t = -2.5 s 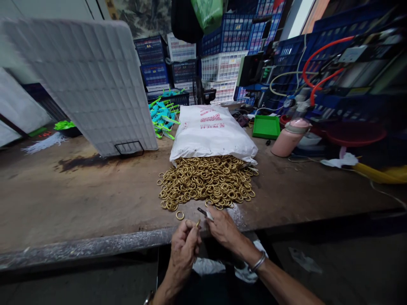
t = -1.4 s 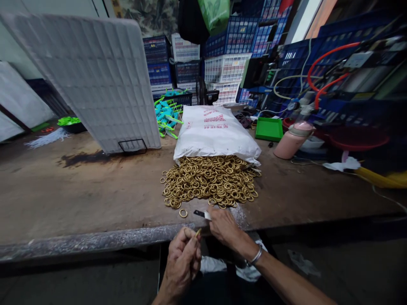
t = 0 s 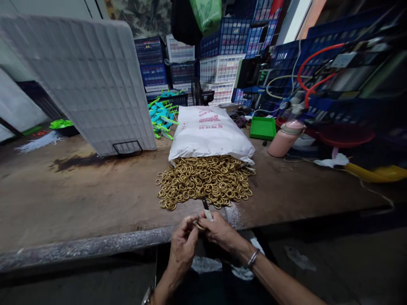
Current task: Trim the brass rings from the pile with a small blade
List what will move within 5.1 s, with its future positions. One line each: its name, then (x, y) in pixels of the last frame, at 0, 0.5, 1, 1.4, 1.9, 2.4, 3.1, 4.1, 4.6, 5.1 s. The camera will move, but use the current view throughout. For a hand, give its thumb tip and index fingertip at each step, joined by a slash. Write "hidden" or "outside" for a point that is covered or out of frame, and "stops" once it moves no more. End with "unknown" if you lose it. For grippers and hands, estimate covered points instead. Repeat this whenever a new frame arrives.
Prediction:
small blade with white-wrapped handle: (207, 210) (212, 212) (210, 214) (204, 222) (208, 212) (197, 194) (205, 211) (207, 209) (198, 219) (209, 196)
brass ring: hidden hidden hidden hidden hidden hidden (195, 212) (195, 217) (190, 218) (189, 220)
small bunch of brass rings: hidden hidden hidden hidden hidden (192, 246) hidden hidden hidden (184, 237)
left hand: (199, 226)/(198, 219) (201, 226)/(202, 226) (201, 220)/(201, 234) (199, 218)/(200, 228) (202, 229)/(204, 239) (198, 228)/(200, 227) (193, 212)/(193, 211) (194, 215)/(194, 223) (194, 214)/(193, 220) (187, 216)/(190, 223)
right hand: (198, 221)/(202, 223) (204, 214)/(205, 222) (204, 214)/(205, 223) (208, 227)/(203, 227) (218, 217)/(211, 214) (203, 196)/(202, 194) (200, 212)/(200, 217) (200, 209)/(201, 217) (207, 226)/(198, 221) (215, 202)/(211, 198)

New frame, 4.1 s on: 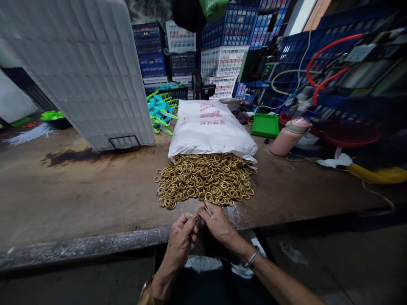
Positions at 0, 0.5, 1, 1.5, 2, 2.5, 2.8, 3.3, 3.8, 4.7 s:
small blade with white-wrapped handle: (208, 209) (198, 219) (210, 195) (207, 195) (209, 197) (204, 202) (204, 201) (197, 208) stops
brass ring: hidden hidden hidden hidden (205, 203) (191, 215) stops
left hand: (195, 216)/(195, 224) (195, 215)/(193, 220) (188, 218)/(190, 224) (185, 218)/(188, 221) (190, 218)/(188, 222) (190, 214)/(191, 217) (188, 214)/(189, 214) (192, 220)/(195, 223) (191, 214)/(191, 222) (190, 212)/(189, 219)
right hand: (201, 209)/(202, 217) (207, 226)/(199, 221) (216, 201)/(211, 197) (214, 199)/(210, 196) (210, 200)/(207, 200) (194, 207)/(194, 212) (193, 208)/(193, 211) (190, 210)/(196, 218) (191, 209)/(194, 216) (203, 215)/(197, 215)

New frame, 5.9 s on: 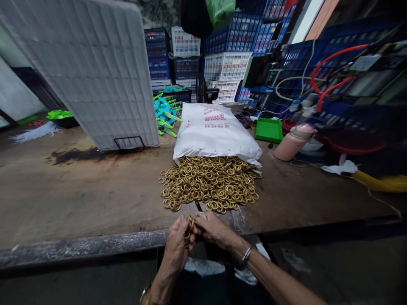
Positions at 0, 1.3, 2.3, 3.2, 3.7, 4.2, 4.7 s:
left hand: (189, 216)/(192, 225) (195, 218)/(195, 222) (192, 216)/(194, 219) (190, 217)/(188, 219) (189, 219)/(188, 219) (190, 216)/(190, 219) (193, 221)/(194, 215)
right hand: (191, 218)/(195, 228) (202, 219)/(202, 222) (195, 212)/(200, 220) (194, 210)/(196, 217) (195, 212)/(196, 220) (194, 214)/(191, 218) (193, 218)/(192, 223)

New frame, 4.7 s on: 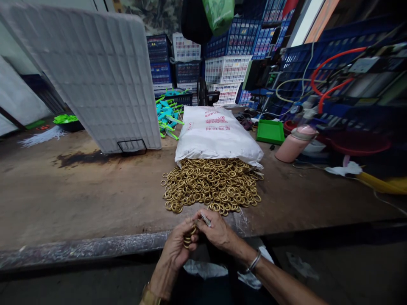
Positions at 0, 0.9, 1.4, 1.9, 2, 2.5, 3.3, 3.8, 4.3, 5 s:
small blade with white-wrapped handle: (205, 219) (198, 226) (198, 219) (198, 221) (199, 222) (203, 221) (223, 208) (212, 208) (218, 207) (230, 219)
brass ring: (194, 225) (191, 223) (189, 225) (192, 223) (192, 224) (192, 235) (210, 263) hidden hidden hidden
small bunch of brass rings: (188, 240) (187, 241) (186, 239) (187, 243) (187, 244) (186, 249) (201, 279) hidden hidden hidden
left hand: (195, 223)/(196, 217) (193, 221)/(192, 221) (192, 221)/(188, 223) (193, 222)/(191, 224) (194, 223)/(190, 226) (195, 230)/(191, 232) (209, 261)/(208, 260) (214, 244)/(213, 243) (238, 265)/(233, 269) (222, 218)/(218, 217)
right hand: (195, 220)/(194, 225) (209, 233)/(200, 228) (211, 224)/(205, 219) (191, 223)/(190, 224) (191, 222)/(192, 226) (194, 222)/(194, 230) (225, 212)/(221, 209) (220, 209)/(215, 201) (226, 212)/(218, 206) (222, 217)/(217, 215)

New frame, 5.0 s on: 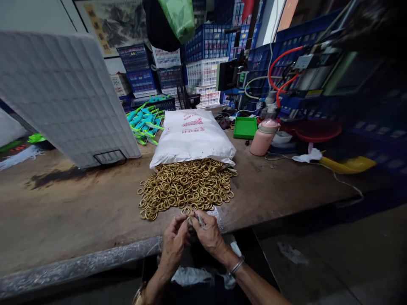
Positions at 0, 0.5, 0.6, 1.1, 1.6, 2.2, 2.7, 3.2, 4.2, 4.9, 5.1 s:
small blade with white-wrapped handle: (200, 219) (197, 214) (197, 214) (194, 216) (194, 214) (184, 227) (186, 214) (184, 211) (192, 212) (190, 210) (188, 213)
brass ring: (190, 220) (186, 222) (186, 222) (184, 226) (181, 225) (178, 226) (173, 233) (166, 238) hidden hidden hidden
brass ring: (186, 211) (186, 211) (186, 211) (186, 211) (186, 211) (186, 211) hidden hidden (180, 219) (179, 217) (179, 221)
left hand: (188, 220)/(189, 219) (187, 223)/(189, 226) (187, 224)/(190, 227) (183, 224)/(185, 231) (178, 224)/(178, 231) (175, 225)/(176, 233) (173, 232)/(176, 236) (167, 224)/(168, 229) (179, 216)/(179, 221) (178, 218)/(180, 227) (176, 219)/(178, 229)
right hand: (192, 218)/(188, 218) (188, 215)/(190, 229) (188, 215)/(191, 229) (187, 218)/(188, 229) (186, 218)/(186, 229) (190, 235)/(183, 234) (193, 218)/(190, 213) (193, 215)/(188, 208) (183, 214)/(182, 218) (180, 214)/(183, 223) (181, 215)/(182, 223)

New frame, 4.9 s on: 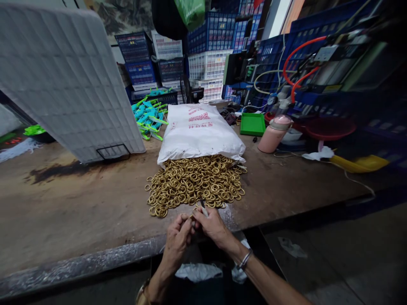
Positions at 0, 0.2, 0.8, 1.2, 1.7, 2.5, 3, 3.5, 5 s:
small blade with white-wrapped handle: (203, 208) (201, 211) (195, 223) (201, 208) (193, 209) (198, 214) (196, 217) (195, 213) (194, 211)
brass ring: (193, 215) (193, 219) (190, 223) (183, 224) (179, 237) hidden hidden hidden hidden
brass ring: hidden hidden (196, 212) (196, 212) (194, 215) (189, 221) (189, 219) (186, 226) hidden
left hand: (193, 217)/(194, 225) (191, 217)/(193, 228) (191, 218)/(190, 226) (182, 221)/(186, 229) (179, 222)/(181, 225) (190, 221)/(191, 230) (187, 219)/(188, 225) (187, 224)/(187, 233) (183, 216)/(185, 225)
right hand: (193, 211)/(196, 221) (194, 212)/(196, 221) (202, 230)/(195, 226) (204, 214)/(202, 210) (196, 213)/(197, 208) (191, 214)/(194, 220) (196, 219)/(193, 222) (203, 220)/(197, 214) (185, 212)/(188, 217)

